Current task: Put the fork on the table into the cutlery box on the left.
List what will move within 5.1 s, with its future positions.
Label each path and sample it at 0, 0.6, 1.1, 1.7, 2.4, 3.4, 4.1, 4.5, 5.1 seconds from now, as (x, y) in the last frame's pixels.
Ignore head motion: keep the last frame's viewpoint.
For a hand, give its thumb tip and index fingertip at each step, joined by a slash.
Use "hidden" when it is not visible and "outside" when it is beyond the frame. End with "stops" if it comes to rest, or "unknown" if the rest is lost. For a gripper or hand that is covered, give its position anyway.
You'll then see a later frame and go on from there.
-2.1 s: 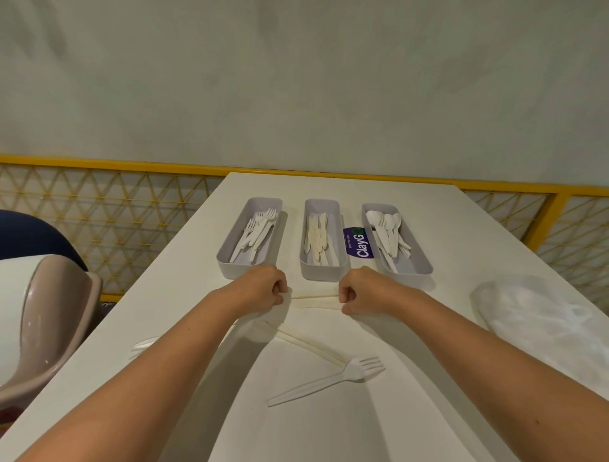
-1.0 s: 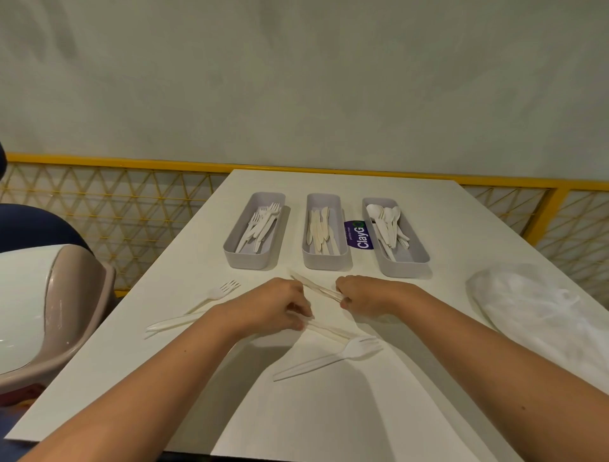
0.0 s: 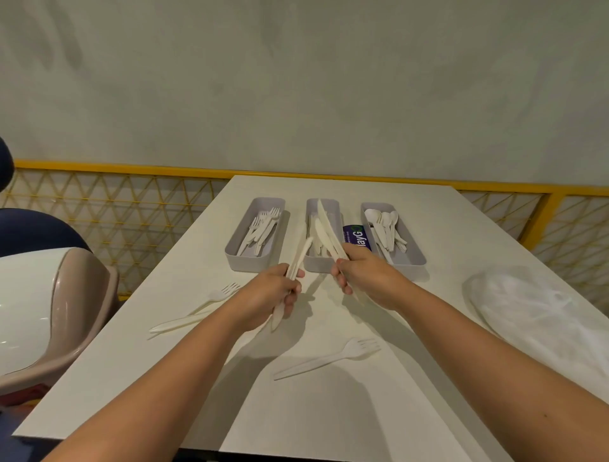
pair of cream plastic knives: (334, 245) (261, 250) (221, 251) (238, 257) (275, 249) (328, 213) (325, 243) (326, 238) hidden
cream plastic knife: (292, 280) (264, 252) (221, 257) (236, 265) (277, 253) (329, 215) (325, 243) (326, 239) hidden
cream plastic knife: (183, 322) (183, 322) (183, 322) (243, 299) (269, 254) (321, 205) (319, 231) (318, 226) hidden
left hand: (295, 284)/(305, 278) (271, 255)/(285, 259) (233, 235)/(232, 245) (253, 247)/(257, 258) (287, 231)/(295, 241) (304, 221)/(307, 222) (301, 250)/(307, 231) (303, 242)/(300, 227) (239, 269)/(236, 274)
right hand: (340, 261)/(329, 264) (273, 268)/(266, 269) (244, 304)/(240, 292) (272, 278)/(272, 281) (285, 223)/(278, 240) (326, 217)/(319, 217) (323, 232)/(329, 217) (329, 224)/(329, 227) (323, 305)/(310, 295)

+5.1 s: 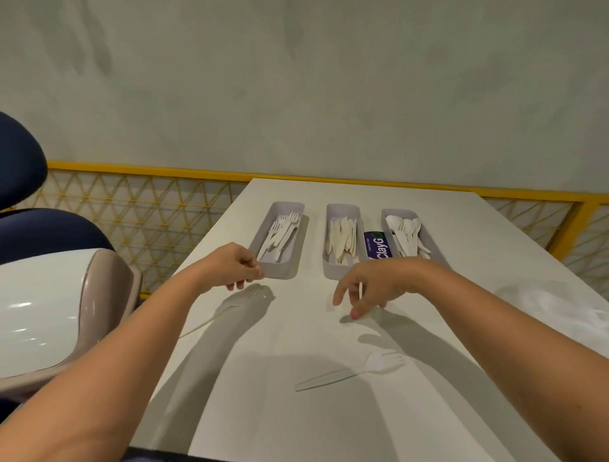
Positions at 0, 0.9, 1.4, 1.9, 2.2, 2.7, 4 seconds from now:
white plastic fork: (351, 372) (340, 351) (314, 299) (304, 289) (295, 270) (270, 233) (275, 231)
white plastic fork: (209, 321) (239, 338) (286, 324) (290, 310) (279, 279) (251, 223) (259, 217)
left hand: (260, 275)/(257, 280) (262, 309)/(250, 309) (307, 269)/(310, 270) (303, 235)/(322, 253) (294, 235)/(305, 236) (253, 212)/(265, 216) (270, 216)/(272, 213)
right hand: (347, 315)/(333, 304) (361, 339)/(368, 342) (324, 279)/(325, 283) (318, 238)/(319, 242) (301, 229)/(299, 236) (280, 253)/(269, 242) (283, 220)/(281, 226)

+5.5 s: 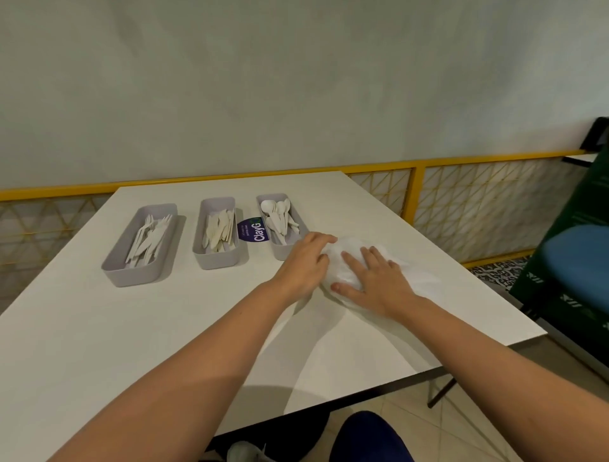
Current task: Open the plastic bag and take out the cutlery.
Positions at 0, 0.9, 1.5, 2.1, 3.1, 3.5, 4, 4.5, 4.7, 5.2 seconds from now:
white plastic bag of cutlery: (366, 271) (247, 304) (244, 309) (239, 306) (241, 297) (235, 287) (223, 272) (226, 284) (229, 287) (232, 281)
left hand: (323, 252)/(334, 237) (215, 268)/(222, 265) (223, 288)/(225, 276) (217, 271)/(214, 260) (205, 248)/(203, 256) (220, 239)/(218, 240) (151, 180)/(159, 186) (166, 224)/(181, 199) (164, 220)/(178, 203) (157, 244)/(166, 239)
right hand: (334, 284)/(343, 249) (240, 278)/(225, 254) (226, 298)/(235, 291) (219, 273)/(216, 263) (246, 273)/(230, 271) (227, 240)/(221, 223) (235, 199)/(221, 206) (203, 198)/(245, 224) (236, 231)/(248, 232) (277, 216)/(246, 209)

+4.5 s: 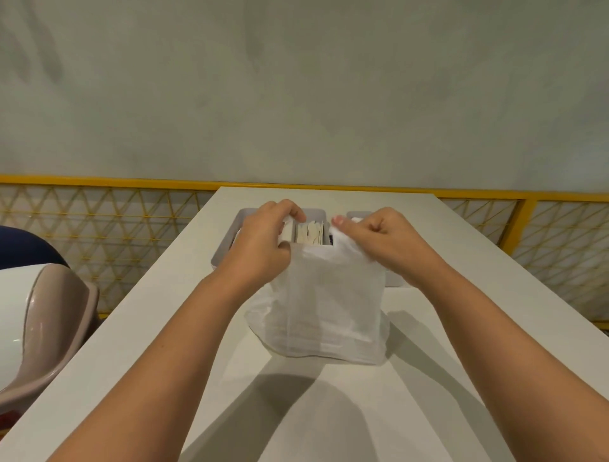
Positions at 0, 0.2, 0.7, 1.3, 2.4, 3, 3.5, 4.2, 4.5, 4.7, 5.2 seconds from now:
white plastic bag of cutlery: (324, 303) (324, 306) (325, 299) (317, 318) (322, 329) (319, 339) (308, 330) (318, 335) stops
bunch of mixed plastic cutlery: hidden hidden hidden hidden hidden hidden (311, 314) (327, 306) stops
left hand: (287, 237)/(305, 215) (288, 233)/(303, 218) (274, 254)/(283, 250) (249, 287)/(257, 280) (265, 298)/(267, 284) (317, 330)/(319, 314) (306, 335)/(310, 279) (330, 315)/(330, 290) (337, 317)/(340, 297) (341, 316)/(339, 291) (337, 315)/(338, 297)
right hand: (330, 217)/(373, 251) (350, 254)/(371, 259) (395, 244)/(361, 231) (365, 321)/(360, 321) (390, 302)/(380, 291) (332, 319)/(322, 302) (322, 346)/(305, 279) (357, 337)/(340, 297) (365, 335)/(352, 304) (369, 305)/(377, 312) (389, 305)/(381, 310)

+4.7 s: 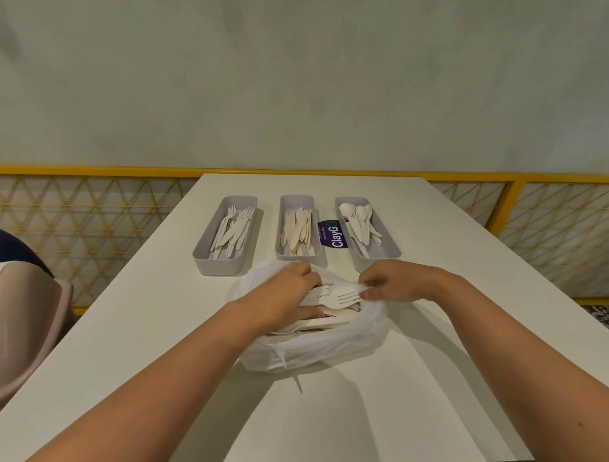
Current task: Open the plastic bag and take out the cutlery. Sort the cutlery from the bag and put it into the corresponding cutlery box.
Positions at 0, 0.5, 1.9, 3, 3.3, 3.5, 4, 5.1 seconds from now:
white plastic bag of cutlery: (310, 324) (312, 327) (312, 322) (311, 306) stops
bunch of mixed plastic cutlery: (319, 298) (319, 300) (300, 226) (287, 182) (282, 186) (272, 193) (269, 202) (275, 201)
left hand: (330, 307)/(328, 281) (326, 306)/(327, 287) (310, 234)/(318, 223) (292, 150)/(299, 148) (288, 147)/(297, 145) (269, 154)/(281, 151) (268, 174)/(279, 175) (273, 174)/(283, 178)
right hand: (359, 294)/(367, 301) (379, 294)/(371, 298) (355, 288)/(349, 287) (323, 197)/(312, 200) (282, 146)/(285, 148) (269, 178)/(271, 159) (262, 179)/(269, 179) (297, 168)/(294, 169)

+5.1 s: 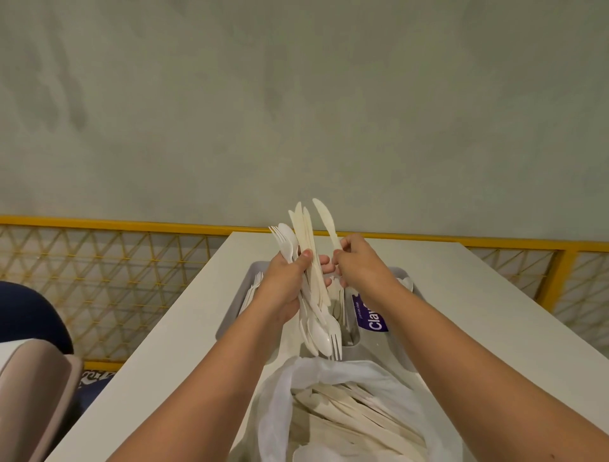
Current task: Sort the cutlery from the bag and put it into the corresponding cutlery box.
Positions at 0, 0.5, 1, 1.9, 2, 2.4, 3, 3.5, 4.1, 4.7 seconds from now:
bunch of mixed plastic cutlery: (310, 281) (311, 286) (301, 291) (290, 295) (287, 294) (283, 283) (275, 281) (267, 290) (287, 286) (298, 286)
few cream plastic knives: (334, 240) (343, 224) (332, 231) (340, 246) (341, 242) (339, 302) hidden hidden hidden hidden
white plastic fork: hidden hidden hidden hidden hidden (304, 322) (301, 311) (311, 271) (294, 243) (307, 193)
left hand: (310, 253)/(320, 256) (317, 255)/(327, 256) (307, 259)/(314, 256) (296, 263)/(304, 261) (292, 262)/(300, 263) (284, 254)/(292, 254) (274, 252)/(284, 256) (266, 262)/(268, 258) (280, 251)/(295, 251) (305, 260)/(307, 257)
right hand: (337, 247)/(334, 248) (322, 232)/(325, 234) (322, 231)/(317, 233) (342, 245)/(340, 239) (348, 245)/(351, 245) (333, 298)/(338, 302) (295, 301)/(294, 307) (327, 274)/(329, 276) (263, 259)/(279, 248) (301, 197)/(307, 211)

